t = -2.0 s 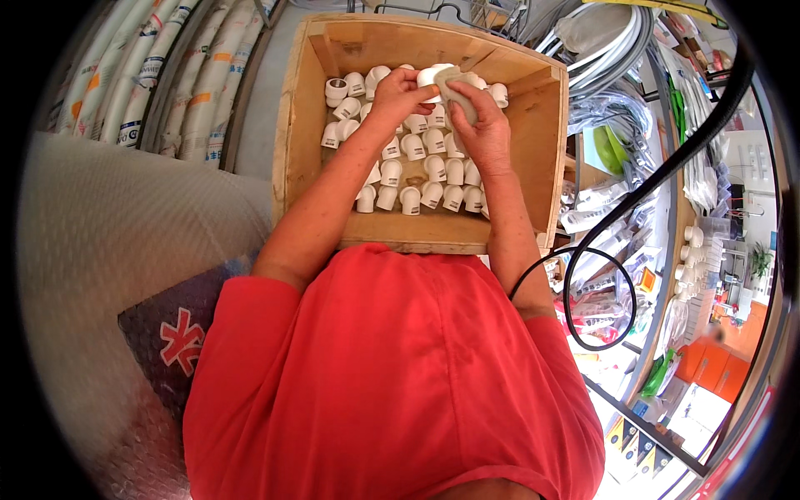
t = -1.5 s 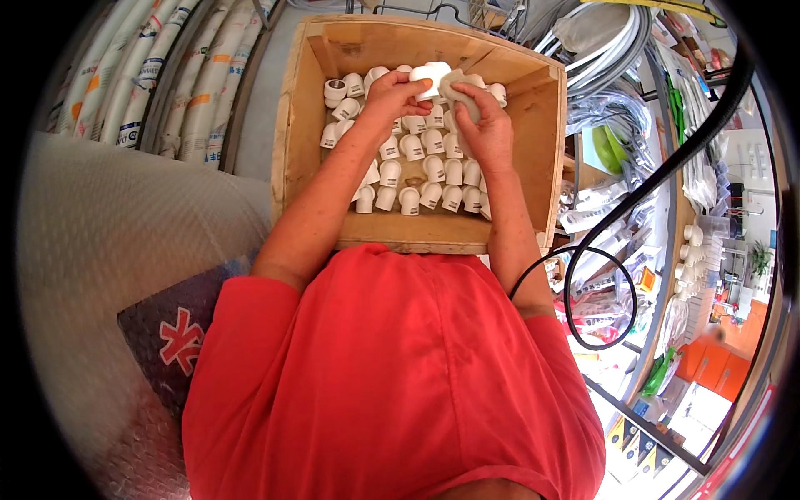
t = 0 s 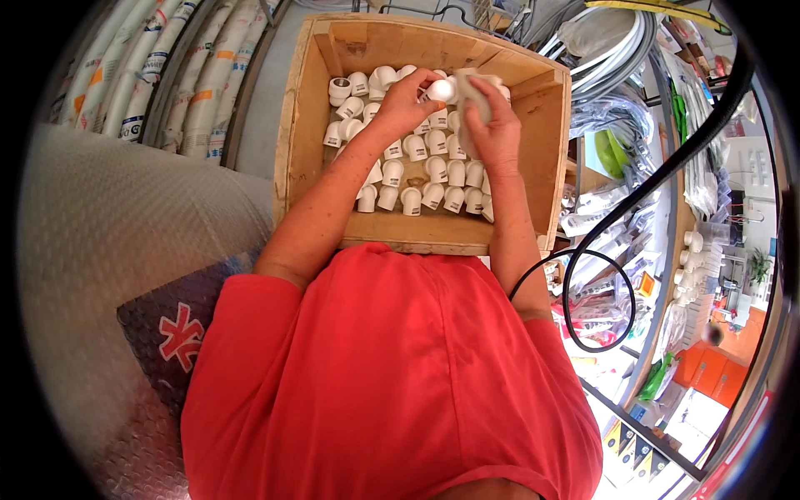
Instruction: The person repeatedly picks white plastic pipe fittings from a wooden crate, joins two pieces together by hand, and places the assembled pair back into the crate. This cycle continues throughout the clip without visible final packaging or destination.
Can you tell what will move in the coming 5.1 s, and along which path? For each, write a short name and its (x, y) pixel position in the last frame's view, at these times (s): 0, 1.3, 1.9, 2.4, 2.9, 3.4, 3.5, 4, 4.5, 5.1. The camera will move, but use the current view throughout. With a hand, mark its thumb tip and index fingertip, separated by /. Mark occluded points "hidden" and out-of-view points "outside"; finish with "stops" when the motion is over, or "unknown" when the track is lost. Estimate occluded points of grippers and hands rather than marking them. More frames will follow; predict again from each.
white plastic elbow pipe fitting: (442, 90) (447, 86) (437, 84) (440, 88) (443, 97) (456, 99) (457, 95) (454, 92) (434, 70) (442, 92)
left hand: (440, 106)/(439, 82) (438, 81)/(443, 90) (441, 92)/(435, 84) (444, 104)/(437, 82) (440, 112)/(445, 88) (448, 111)/(457, 88) (448, 105)/(452, 85) (440, 86)/(449, 93) (426, 74)/(426, 76) (446, 95)/(439, 85)
right hand: (468, 104)/(472, 81) (481, 96)/(491, 78) (470, 100)/(479, 75) (468, 101)/(479, 80) (473, 105)/(478, 86) (475, 98)/(488, 78) (478, 96)/(493, 77) (476, 98)/(489, 78) (474, 110)/(476, 92) (471, 101)/(478, 80)

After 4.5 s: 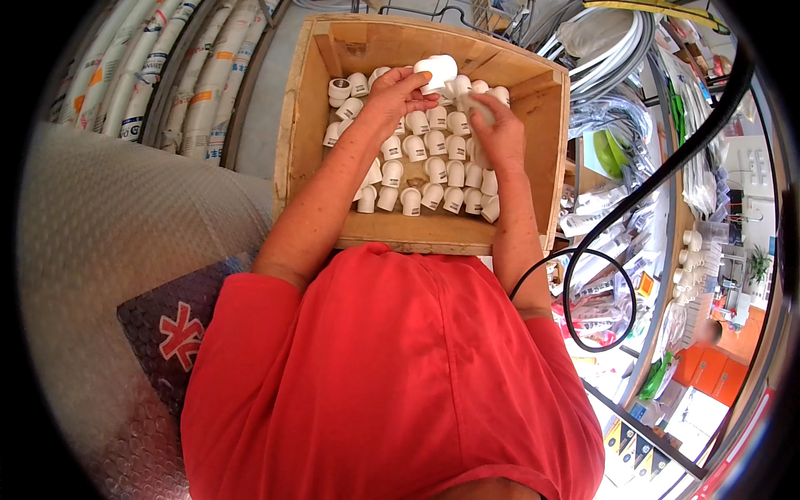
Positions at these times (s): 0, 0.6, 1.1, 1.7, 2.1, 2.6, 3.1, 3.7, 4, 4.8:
white plastic elbow pipe fitting: (435, 71) (443, 93) (440, 91) (459, 90) (472, 90) (479, 89) (480, 91) (447, 101) (457, 88) (476, 89)
beige wiping cloth: (470, 110) (472, 105) (463, 108) (454, 100) (447, 108) (453, 109) (456, 106) (420, 113) (421, 120) (455, 84)
left hand: (427, 75)/(427, 77) (447, 96)/(440, 86) (447, 101)/(439, 89) (454, 97)/(439, 89) (439, 86)/(430, 80) (449, 90)/(435, 73) (457, 103)/(454, 80) (428, 80)/(435, 84) (430, 79)/(450, 92) (456, 101)/(464, 77)
right hand: (474, 111)/(477, 93) (472, 102)/(479, 82) (467, 101)/(473, 81) (452, 108)/(467, 77) (470, 97)/(477, 86) (468, 98)/(468, 100) (467, 100)/(467, 103) (455, 106)/(455, 100) (478, 94)/(469, 89) (470, 97)/(483, 86)

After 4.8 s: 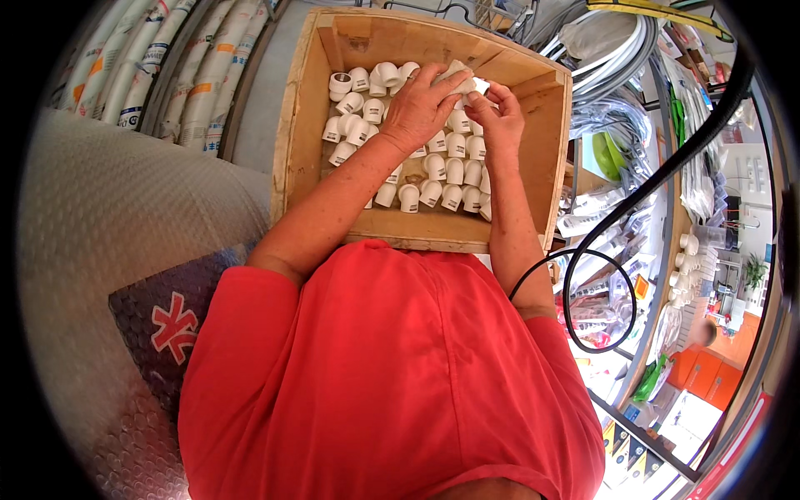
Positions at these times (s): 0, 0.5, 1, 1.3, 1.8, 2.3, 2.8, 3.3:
white plastic elbow pipe fitting: (479, 86) (457, 94) (464, 93) (458, 91) (485, 82) (483, 85) (487, 86) (477, 82)
beige wiping cloth: (458, 81) (441, 98) (453, 91) (420, 125) (429, 109) (459, 93) (464, 112) (451, 93)
left hand: (458, 98)/(467, 74) (442, 89)/(448, 77) (448, 92)/(455, 78) (436, 84)/(448, 92) (437, 79)/(441, 78) (457, 100)/(468, 77) (453, 119)/(465, 104) (454, 93)/(450, 74)
right hand: (472, 94)/(485, 84) (452, 107)/(465, 83) (459, 105)/(471, 87) (477, 95)/(473, 80) (499, 89)/(499, 83) (481, 92)/(488, 83) (495, 91)/(505, 85) (480, 91)/(493, 85)

